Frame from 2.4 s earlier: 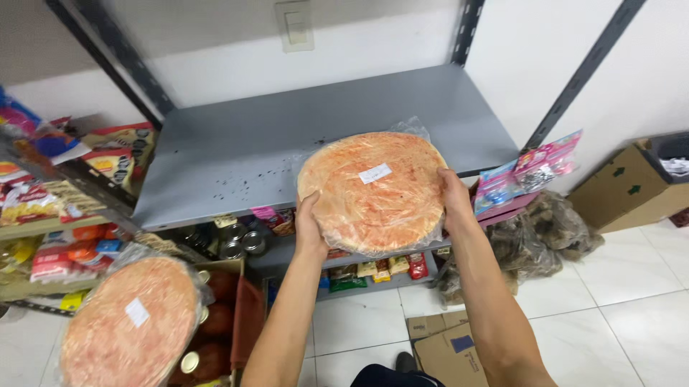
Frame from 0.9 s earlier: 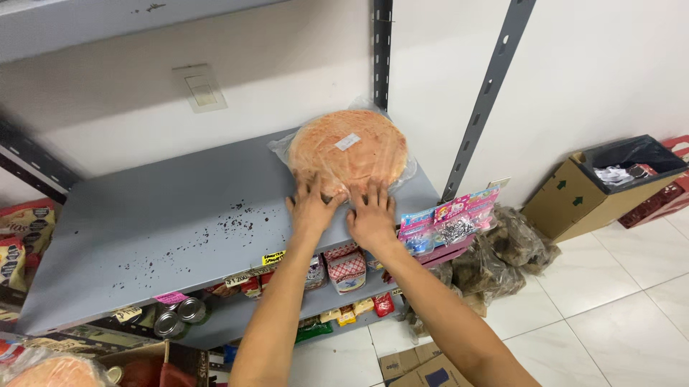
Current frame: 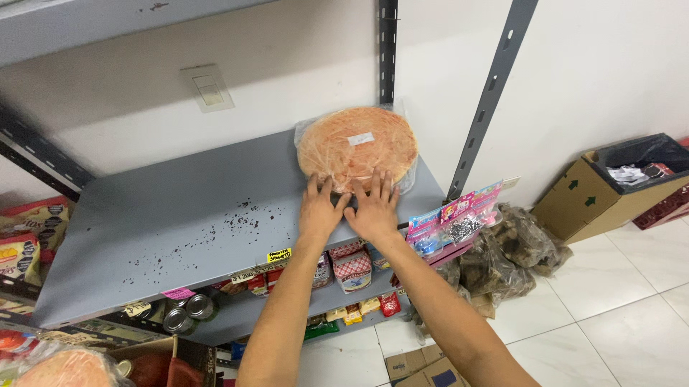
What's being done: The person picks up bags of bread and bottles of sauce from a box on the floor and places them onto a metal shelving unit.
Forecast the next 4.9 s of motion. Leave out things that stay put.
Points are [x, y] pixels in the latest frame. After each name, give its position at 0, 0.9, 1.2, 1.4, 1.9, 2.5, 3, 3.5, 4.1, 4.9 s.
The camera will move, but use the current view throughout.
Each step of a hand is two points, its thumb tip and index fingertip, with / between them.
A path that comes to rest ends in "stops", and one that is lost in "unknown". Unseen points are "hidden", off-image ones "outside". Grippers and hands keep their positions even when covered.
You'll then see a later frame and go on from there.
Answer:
plastic-wrapped pizza bases: [357, 148] [357, 147] [359, 147] [362, 147] [371, 134] stops
plastic-wrapped pizza bases: [67, 370] [67, 370] [67, 370] [67, 370] [67, 370] outside outside outside outside [288, 257]
left hand: [350, 192]/[329, 177] [349, 200]/[337, 182] [347, 203]/[336, 185] [343, 214]/[332, 191] [223, 356]/[212, 349] outside outside outside outside [236, 280]/[243, 257]
right hand: [347, 210]/[353, 182] [352, 201]/[359, 177] [352, 205]/[359, 178] [356, 209]/[361, 180] [215, 327]/[205, 326] [99, 378]/[118, 349] [84, 373]/[115, 352] outside/[78, 364] [166, 334]/[177, 307] [365, 223]/[373, 199]

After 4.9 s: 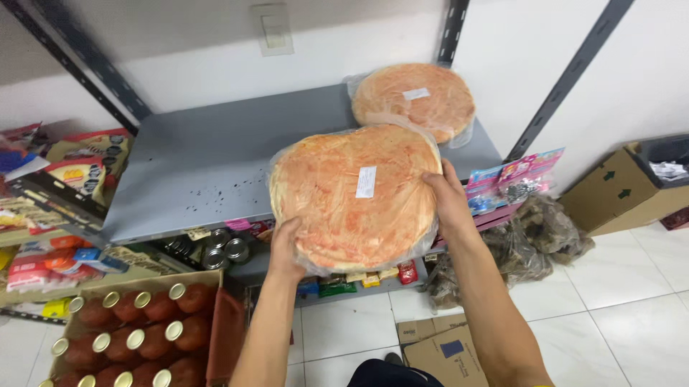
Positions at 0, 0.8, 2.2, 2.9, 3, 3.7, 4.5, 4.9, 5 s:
plastic-wrapped pizza bases: [357, 197] [410, 102] [420, 96] stops
left hand: [295, 220]/[298, 202] [386, 83]/[366, 83] [409, 130]/[370, 93] [401, 140]/[367, 106] [394, 154]/[364, 123] [267, 336]/[255, 329] outside outside outside
right hand: [423, 178]/[429, 157] [452, 103]/[476, 83] [430, 142]/[462, 106] [427, 146]/[458, 111] [422, 151]/[452, 107] [285, 237]/[288, 229] outside outside outside

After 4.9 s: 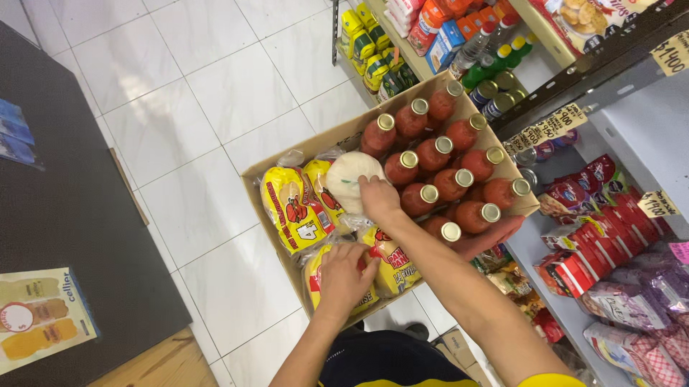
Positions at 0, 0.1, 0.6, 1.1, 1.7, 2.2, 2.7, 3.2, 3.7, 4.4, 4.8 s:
bag of flatbreads with green mark: [353, 181] [352, 179] [344, 178] [342, 215] [388, 237] [502, 271] outside outside outside outside outside
left hand: [377, 260]/[369, 251] [375, 253]/[367, 245] [291, 185]/[313, 179] [297, 202]/[339, 186] [331, 205]/[374, 198] [473, 232]/[478, 230] outside outside outside outside outside
right hand: [364, 199]/[364, 186] [363, 193]/[362, 183] [352, 174]/[353, 166] [384, 176]/[375, 166] [424, 209]/[415, 202] [543, 251]/[530, 234] outside outside outside outside outside

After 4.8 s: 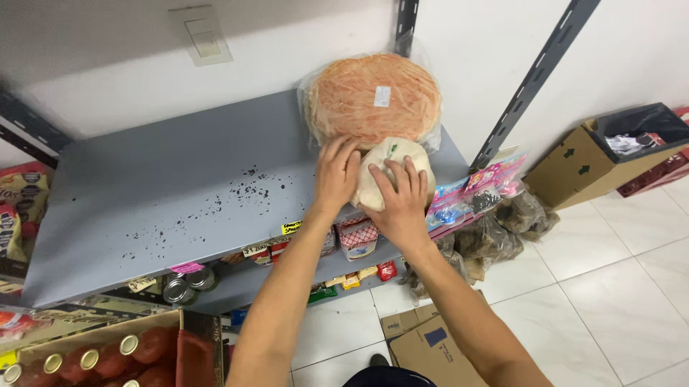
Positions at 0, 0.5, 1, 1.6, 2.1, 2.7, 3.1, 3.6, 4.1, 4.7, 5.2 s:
plastic-wrapped pizza bases: [374, 101] [370, 103] [337, 108] [345, 106] stops
bag of flatbreads with green mark: [394, 174] [389, 175] [396, 164] [406, 167] [435, 158] [434, 156] [422, 159] stops
left hand: [357, 149]/[362, 142] [344, 159]/[343, 134] [312, 160]/[306, 139] [332, 163]/[317, 140] [341, 166]/[328, 144] [342, 167]/[329, 142] [301, 230]/[286, 206] outside outside outside outside
right hand: [369, 208]/[373, 164] [372, 204]/[373, 173] [387, 196]/[373, 157] [385, 192]/[399, 148] [429, 177]/[412, 150] [410, 183]/[411, 146] [317, 226]/[315, 193] outside outside outside outside

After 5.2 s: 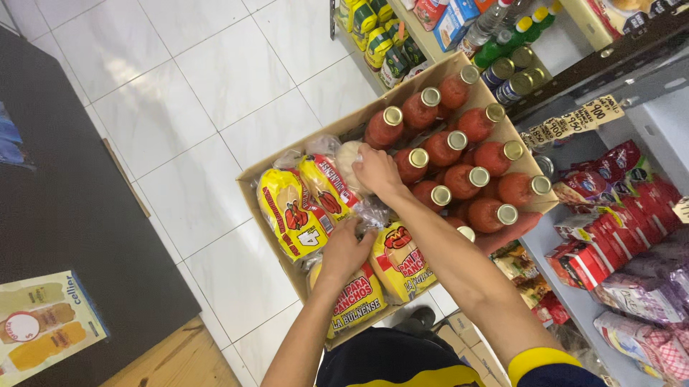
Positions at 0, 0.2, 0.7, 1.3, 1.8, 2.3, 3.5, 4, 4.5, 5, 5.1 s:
smaller bag of pale flatbreads: [356, 166] [356, 164] [362, 191] [373, 221] [389, 226] [498, 251] outside outside outside outside outside
left hand: [375, 230]/[364, 221] [374, 223]/[345, 201] [323, 187]/[338, 173] [342, 206]/[359, 197] [356, 211]/[375, 199] [498, 263]/[468, 215] outside outside outside [624, 326]/[613, 289] [559, 301]/[546, 272]
right hand: [359, 164]/[361, 157] [362, 159]/[364, 151] [367, 180]/[370, 169] [406, 199]/[395, 183] [434, 210]/[415, 191] [569, 312]/[572, 241] outside outside outside [682, 339]/outside [595, 306]/[610, 294]

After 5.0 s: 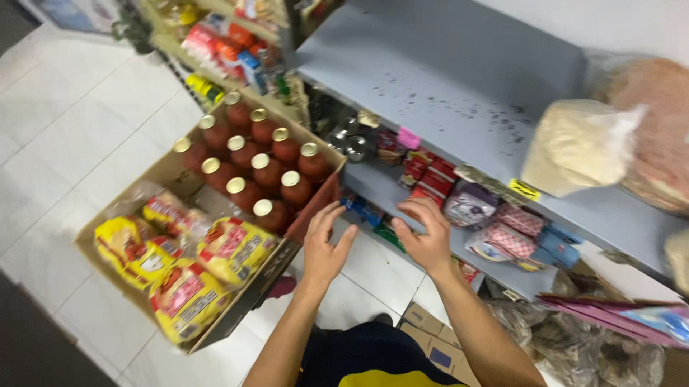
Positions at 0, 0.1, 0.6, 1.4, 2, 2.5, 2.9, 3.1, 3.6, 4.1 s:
yellow bag of hot dog buns: [237, 249] [237, 249] [227, 252] [205, 242] [187, 228] [192, 251] [205, 239] [208, 239] [237, 211] [433, 193]
left hand: [358, 227]/[346, 205] [312, 231]/[301, 215] [209, 256]/[200, 259] [191, 237]/[176, 226] [153, 229]/[120, 241] [140, 240]/[171, 220] [172, 232]/[175, 227] [176, 230]/[178, 226] [203, 201]/[204, 196] [417, 234]/[397, 157]
right hand: [395, 217]/[402, 204] [337, 223]/[341, 209] [214, 263]/[224, 224] [193, 253]/[215, 202] [206, 233]/[236, 206] [197, 244]/[205, 207] [204, 229]/[234, 205] [209, 231]/[231, 209] [224, 234]/[270, 185] [428, 230]/[461, 199]

